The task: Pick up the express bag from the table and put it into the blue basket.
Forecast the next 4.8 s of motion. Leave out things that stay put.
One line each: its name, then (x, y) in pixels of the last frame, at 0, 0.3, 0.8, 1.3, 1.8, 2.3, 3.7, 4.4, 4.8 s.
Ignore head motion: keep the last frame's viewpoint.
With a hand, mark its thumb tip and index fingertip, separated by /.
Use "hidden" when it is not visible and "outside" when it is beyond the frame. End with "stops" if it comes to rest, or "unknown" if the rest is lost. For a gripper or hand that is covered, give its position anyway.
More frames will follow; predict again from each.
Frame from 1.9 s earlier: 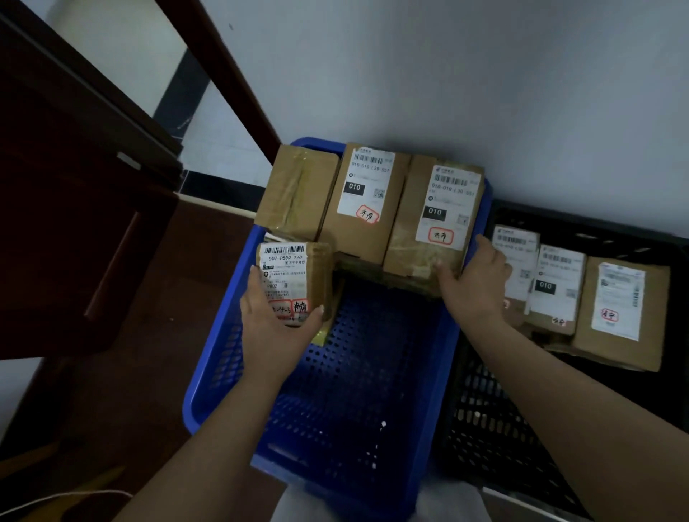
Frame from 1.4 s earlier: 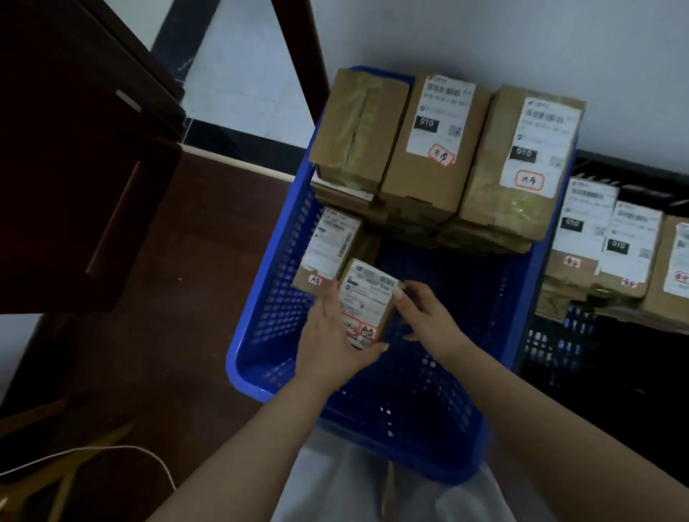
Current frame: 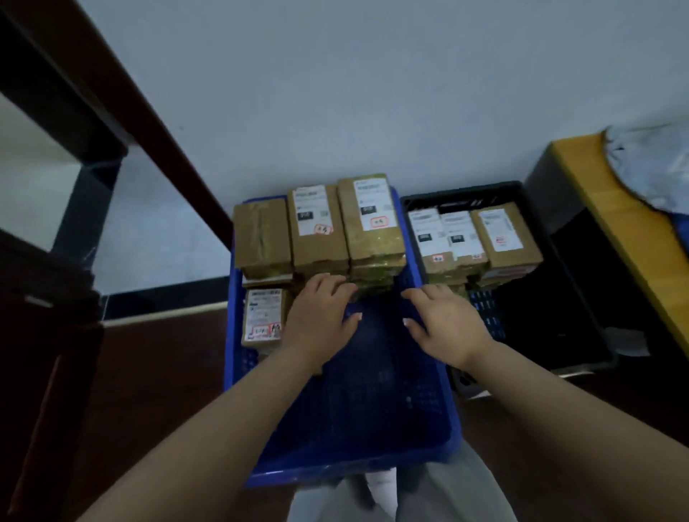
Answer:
left hand: (356, 314)/(351, 289) (421, 280)/(419, 254) outside unknown
right hand: (402, 314)/(400, 284) (489, 309)/(493, 278) outside unknown

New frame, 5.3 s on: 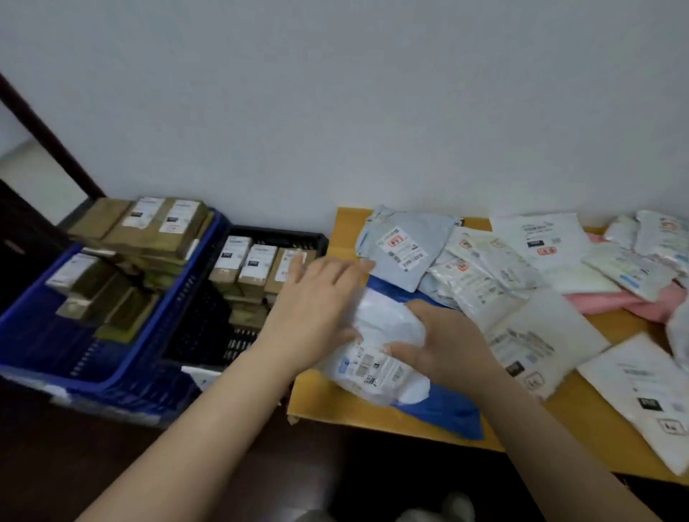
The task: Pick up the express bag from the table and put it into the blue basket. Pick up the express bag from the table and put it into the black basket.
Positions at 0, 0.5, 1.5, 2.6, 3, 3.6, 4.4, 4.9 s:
puffy white express bag: (377, 347) (198, 306) (123, 294) (144, 318) (171, 318) (151, 313) stops
left hand: (362, 331)/(373, 258) (147, 326)/(122, 310) (86, 294)/(82, 285) (121, 319)/(124, 310) (147, 325)/(150, 314) (119, 309)/(127, 302) (77, 276)/(101, 261) (176, 341)/(206, 321)
right hand: (376, 337)/(393, 320) (230, 302)/(239, 297) (143, 289)/(174, 275) (137, 319)/(171, 307) (162, 331)/(183, 315) (130, 316)/(150, 305) (79, 298)/(105, 279) (169, 353)/(204, 330)

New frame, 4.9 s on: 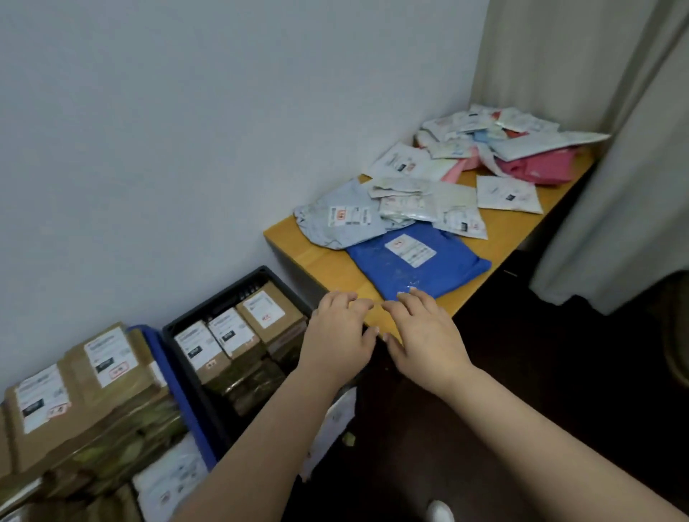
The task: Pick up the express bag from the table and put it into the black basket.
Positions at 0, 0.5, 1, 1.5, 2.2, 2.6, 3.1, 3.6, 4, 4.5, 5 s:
blue express bag: (417, 259) (417, 259) (417, 259) (423, 265) (441, 295) (430, 304) (417, 292) (423, 293) (379, 325) (316, 379) (307, 396)
left hand: (374, 322)/(371, 298) (447, 280)/(438, 260) (416, 265)/(409, 253) (420, 290)/(405, 265) (457, 274)/(451, 273) (414, 305)/(399, 281) (417, 312)/(392, 303) (416, 314)/(369, 303) (366, 352)/(318, 342) (295, 403)/(249, 400) (284, 413)/(251, 405)
right hand: (382, 330)/(382, 298) (473, 285)/(470, 260) (460, 267)/(458, 252) (446, 284)/(438, 257) (476, 297)/(446, 266) (461, 280)/(440, 252) (470, 290)/(457, 269) (455, 293)/(443, 259) (405, 319)/(390, 286) (331, 364)/(330, 335) (315, 382)/(319, 362)

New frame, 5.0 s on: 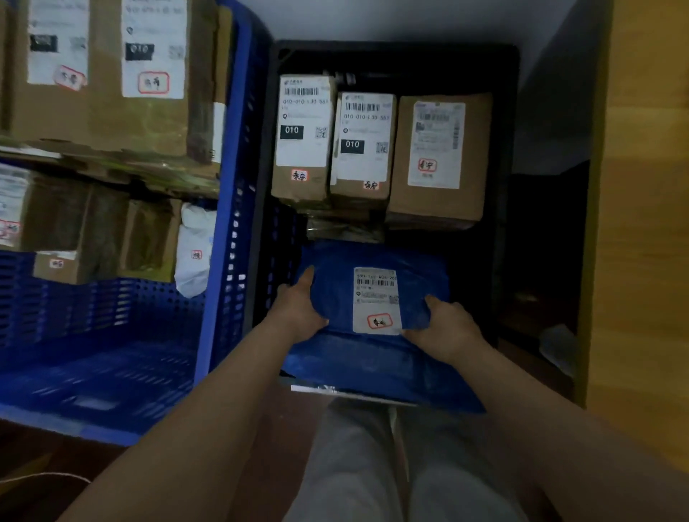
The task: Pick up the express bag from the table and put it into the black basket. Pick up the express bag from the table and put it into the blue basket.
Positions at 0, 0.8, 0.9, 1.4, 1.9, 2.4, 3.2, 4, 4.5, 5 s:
blue express bag: (374, 317) (369, 304) (368, 302) (373, 316) stops
grey express bag: outside outside outside outside outside outside outside outside (431, 240) (131, 296)
left hand: (332, 317)/(309, 262) (335, 315)/(322, 275) (333, 313)/(322, 275) (371, 290)/(357, 249) (517, 212)/(518, 144) outside outside outside/(651, 87) (383, 233)/(337, 163) (86, 307)/(56, 259)
right hand: (395, 328)/(426, 294) (397, 326)/(400, 298) (396, 326)/(400, 297) (389, 298)/(398, 265) (549, 226)/(573, 168) outside outside outside (452, 264)/(539, 227) (136, 307)/(178, 259)

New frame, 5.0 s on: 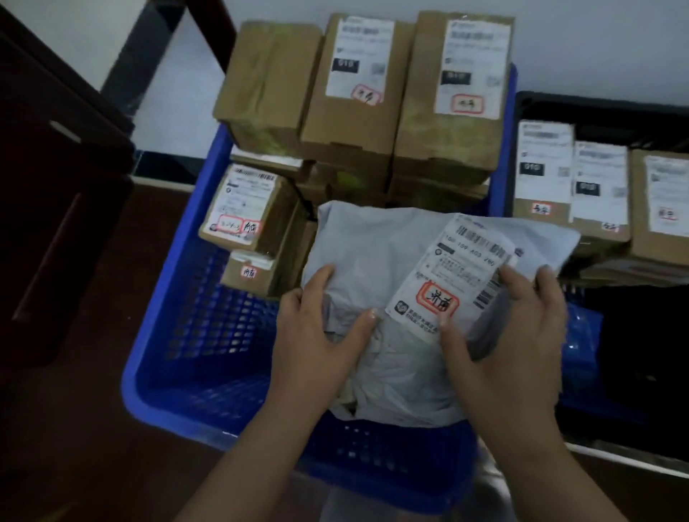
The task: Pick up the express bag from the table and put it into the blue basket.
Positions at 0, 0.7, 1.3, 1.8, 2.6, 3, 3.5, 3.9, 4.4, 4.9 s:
grey express bag: (425, 307) (367, 323) (364, 341) (371, 350) stops
left hand: (375, 314)/(334, 259) (337, 341)/(326, 294) (350, 350)/(333, 325) (345, 316)/(339, 277) outside outside outside outside outside outside
right hand: (441, 319)/(503, 269) (376, 346)/(404, 296) (376, 360)/(399, 322) (373, 321)/(390, 287) outside outside outside outside outside outside

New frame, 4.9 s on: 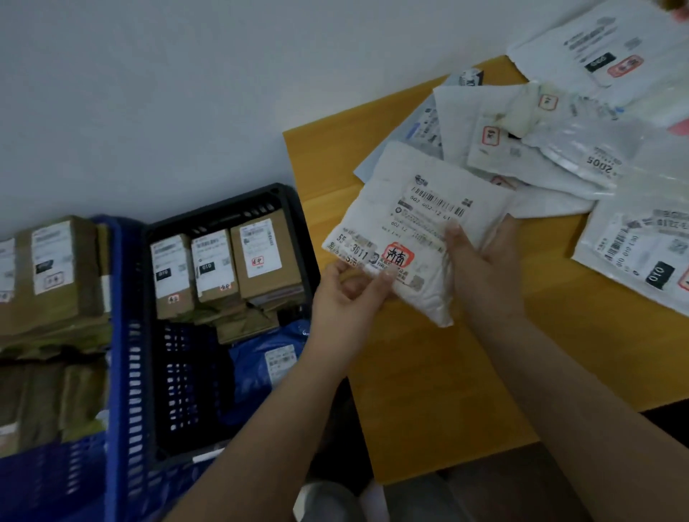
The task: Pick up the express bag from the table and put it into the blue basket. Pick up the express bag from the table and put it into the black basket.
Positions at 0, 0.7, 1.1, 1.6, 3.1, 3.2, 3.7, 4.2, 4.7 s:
small white express bag: (418, 228) (184, 358) (49, 470) (85, 475) (78, 503) (78, 503) (78, 503) hidden hidden
left hand: (397, 273)/(368, 261) (118, 377)/(111, 348) (5, 490)/(1, 466) (62, 491)/(56, 473) outside outside (27, 413)/(41, 349) (406, 284)/(393, 229) (506, 236)/(492, 195)
right hand: (448, 224)/(468, 210) (160, 346)/(205, 306) (18, 463)/(60, 415) (71, 487)/(94, 442) (14, 454)/(28, 417) (10, 445)/(27, 406) (102, 406)/(127, 363) (458, 289)/(476, 253) (553, 250)/(571, 225)

